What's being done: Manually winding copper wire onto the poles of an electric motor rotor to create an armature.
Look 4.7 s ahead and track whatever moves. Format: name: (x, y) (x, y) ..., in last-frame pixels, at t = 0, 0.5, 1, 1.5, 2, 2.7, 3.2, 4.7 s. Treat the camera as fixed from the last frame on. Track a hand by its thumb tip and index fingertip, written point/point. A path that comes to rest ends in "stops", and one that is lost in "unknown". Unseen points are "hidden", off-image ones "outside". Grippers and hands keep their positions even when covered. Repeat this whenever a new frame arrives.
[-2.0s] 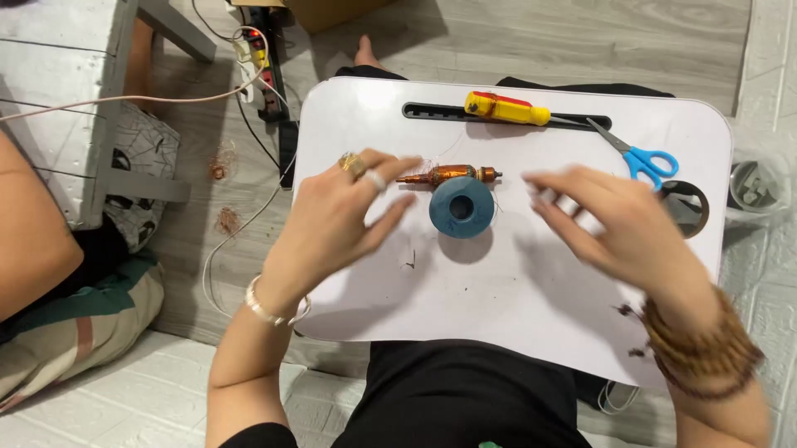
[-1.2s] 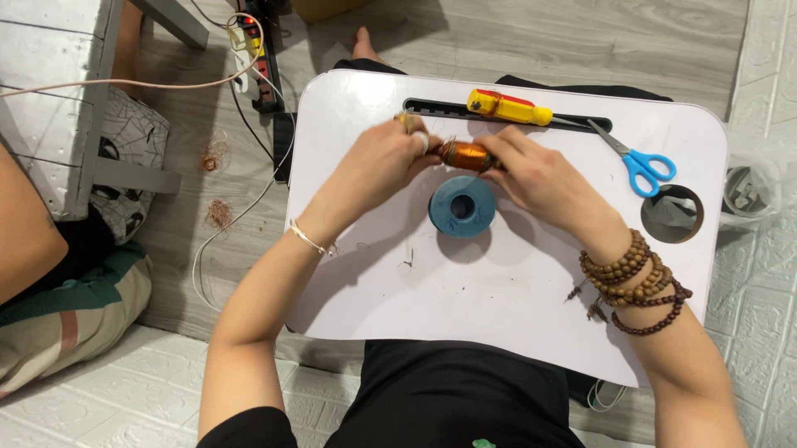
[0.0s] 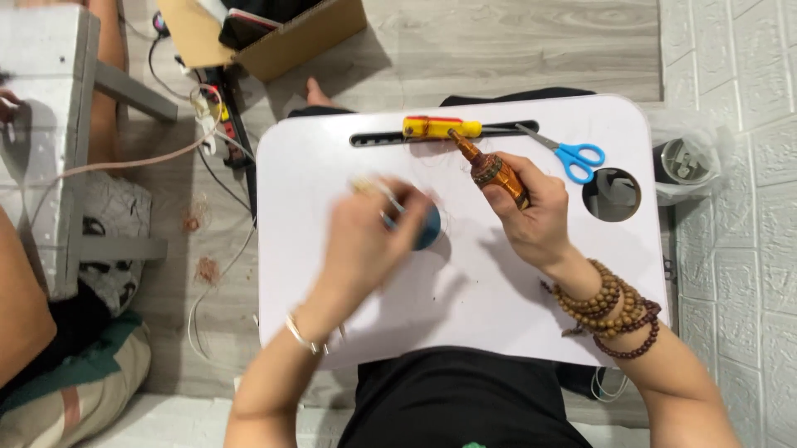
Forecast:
copper-wound motor rotor: (496, 177) (472, 201) (484, 189) (454, 204) (423, 227) (412, 208) (411, 216) (391, 246)
left hand: (431, 202)/(419, 198) (485, 216)/(480, 184) (474, 211)/(478, 188) (449, 211)/(465, 190) (422, 230)/(439, 224) (411, 213)/(427, 202) (411, 220)/(424, 209) (397, 257)/(402, 240)
right hand: (483, 185)/(482, 157) (475, 204)/(481, 154) (499, 187)/(468, 178) (467, 214)/(466, 151) (510, 208)/(510, 154) (694, 303)/(640, 322) (677, 405)/(683, 381) (540, 209)/(545, 169)

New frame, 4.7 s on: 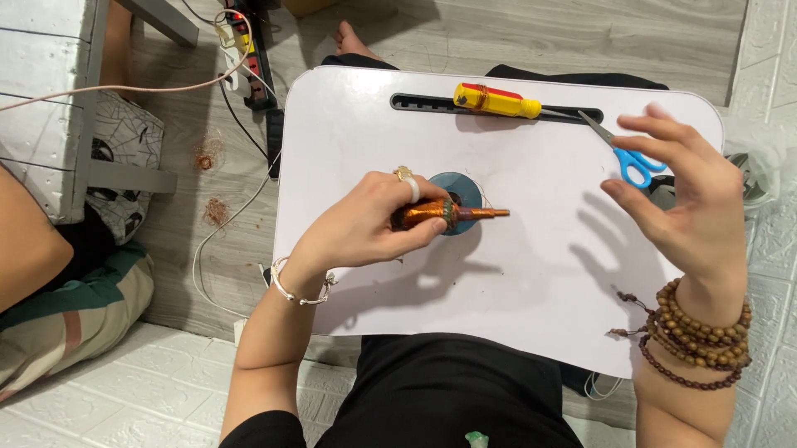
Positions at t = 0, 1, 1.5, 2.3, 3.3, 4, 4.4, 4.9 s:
copper-wound motor rotor: (436, 214) (435, 228) (420, 200) (387, 189) (459, 212) (446, 210) (434, 211) (433, 193)
thin copper wire strand: hidden (521, 195) (556, 183) (603, 139) (471, 158) (513, 224) (565, 174) (650, 106)
left hand: (440, 227)/(446, 209) (437, 246)/(439, 222) (423, 214)/(430, 194) (392, 203)/(401, 183) (463, 240)/(472, 197) (445, 235)/(458, 196) (430, 237)/(452, 194) (433, 223)/(448, 177)
right hand: (598, 192)/(615, 148) (526, 225)/(533, 218) (596, 217)/(599, 205) (733, 137)/(739, 131) (509, 205)/(510, 200) (537, 242)/(540, 231) (613, 178)/(614, 168) (709, 114)/(710, 100)

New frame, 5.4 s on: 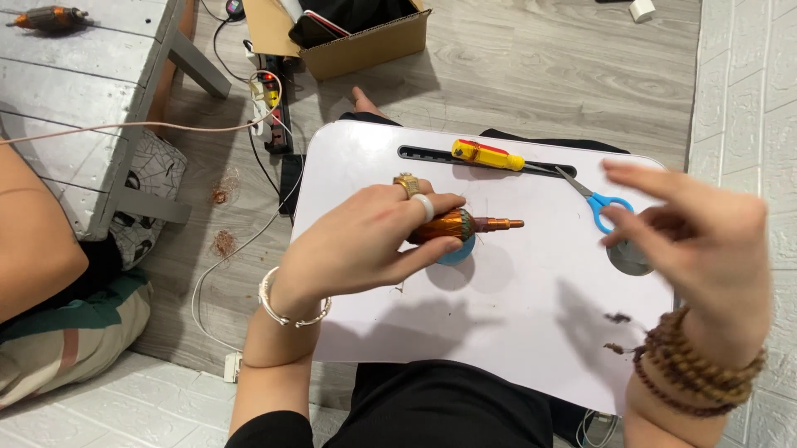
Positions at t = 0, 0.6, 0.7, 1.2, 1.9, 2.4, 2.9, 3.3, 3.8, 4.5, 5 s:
copper-wound motor rotor: (450, 225) (459, 236) (457, 228) (459, 227) (472, 234) (494, 264) (487, 237) (502, 270) (498, 250) (499, 180) (505, 185)
thin copper wire strand: (587, 197) (536, 232) (525, 239) (601, 194) hidden hidden (537, 265) hidden hidden (510, 237) (515, 250)
left hand: (453, 245)/(460, 204) (460, 256)/(471, 208) (460, 246)/(468, 200) (457, 250)/(472, 195) (473, 257)/(487, 191) (488, 297)/(474, 255) (489, 269)/(486, 215) (494, 290)/(521, 240) (482, 279)/(513, 226) (503, 183)/(498, 166) (504, 200)/(508, 166)
right hand: (607, 217)/(612, 173) (511, 252)/(522, 218) (532, 241)/(552, 232) (664, 212)/(657, 205) (780, 189)/(788, 134) (606, 261)/(545, 227) (555, 293)/(553, 285) (530, 228)/(517, 209) (525, 244)/(511, 230) (523, 254)/(515, 245) (525, 273)/(514, 264)

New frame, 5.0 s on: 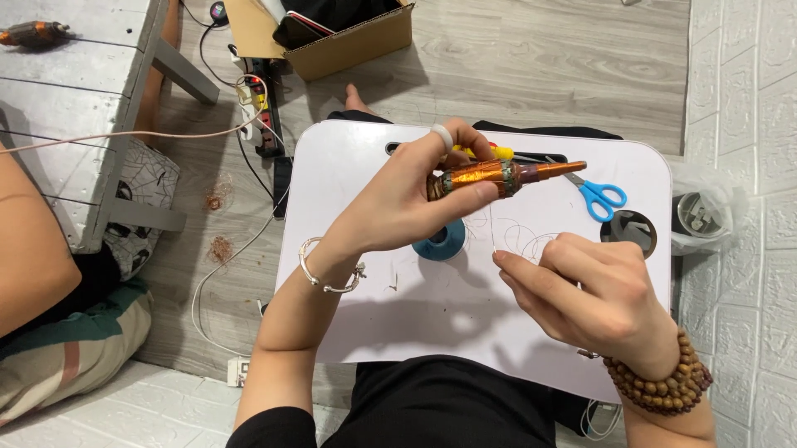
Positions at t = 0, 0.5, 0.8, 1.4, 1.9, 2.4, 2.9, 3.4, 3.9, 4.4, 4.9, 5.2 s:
copper-wound motor rotor: (488, 179) (502, 192) (497, 192) (517, 257) (518, 277) (518, 280) (510, 226) (520, 217) (524, 221) (527, 221) (520, 228) (500, 196)
thin copper wire strand: (498, 243) (503, 251) (501, 251) (553, 243) (538, 244) (520, 214) hidden hidden hidden hidden hidden hidden
left hand: (487, 194)/(490, 160) (499, 217)/(509, 173) (493, 208)/(499, 173) (506, 278)/(518, 238) (509, 296)/(509, 252) (504, 303)/(518, 255) (498, 251)/(498, 207) (505, 235)/(517, 190) (506, 237)/(521, 207) (507, 239)/(520, 204) (504, 259)/(504, 201) (483, 217)/(488, 166)
right hand: (514, 265)/(502, 257) (516, 273)/(502, 270) (514, 278)/(505, 273) (531, 254)/(532, 251) (541, 273)/(542, 260) (535, 256)/(537, 256) (597, 226)/(577, 190) (526, 248)/(523, 193) (529, 250)/(526, 198) (527, 245)/(530, 203) (709, 178)/(537, 165) (536, 210)/(537, 185)

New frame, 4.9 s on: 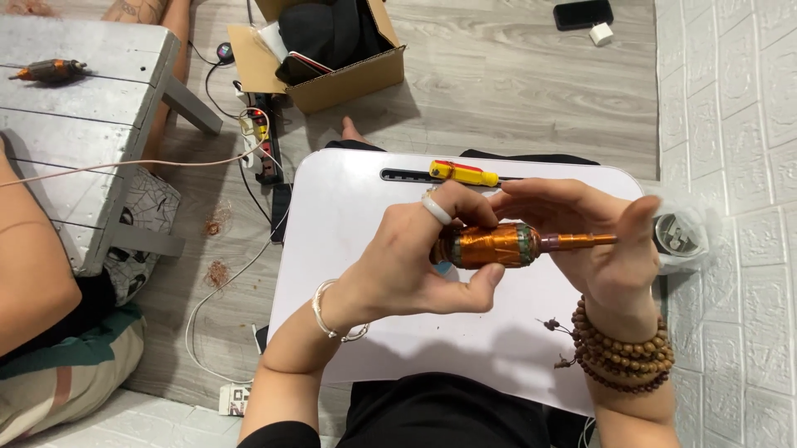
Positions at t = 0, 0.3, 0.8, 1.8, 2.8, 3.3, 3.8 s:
copper-wound motor rotor: (502, 245) (482, 216) (484, 185) (493, 186) (490, 192) (491, 181) (496, 196)
left hand: (489, 275)/(486, 221) (467, 236)/(471, 190) (470, 194)/(484, 157) (476, 208)/(488, 160) (496, 230)/(492, 154) (491, 220)/(482, 155) (488, 225)/(490, 168)
right hand: (660, 198)/(515, 189) (517, 230)/(517, 207) (502, 227)/(507, 212) (509, 234)/(506, 214) (518, 214)/(512, 201) (507, 216)/(503, 206) (510, 230)/(513, 213)

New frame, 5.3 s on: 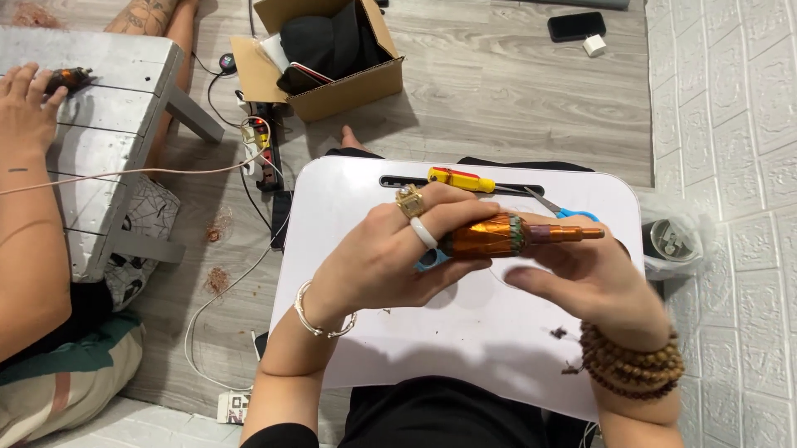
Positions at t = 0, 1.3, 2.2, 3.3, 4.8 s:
copper-wound motor rotor: (496, 235) (481, 204) (492, 241) (498, 242) (494, 229)
left hand: (479, 268)/(496, 208) (476, 224)/(485, 175) (475, 267)/(489, 216) (483, 261)/(501, 212) (489, 248)/(489, 204)
right hand: (516, 291)/(511, 232) outside/(728, 441) (509, 273)/(523, 224) (497, 270)/(508, 224) (544, 241)/(545, 174)

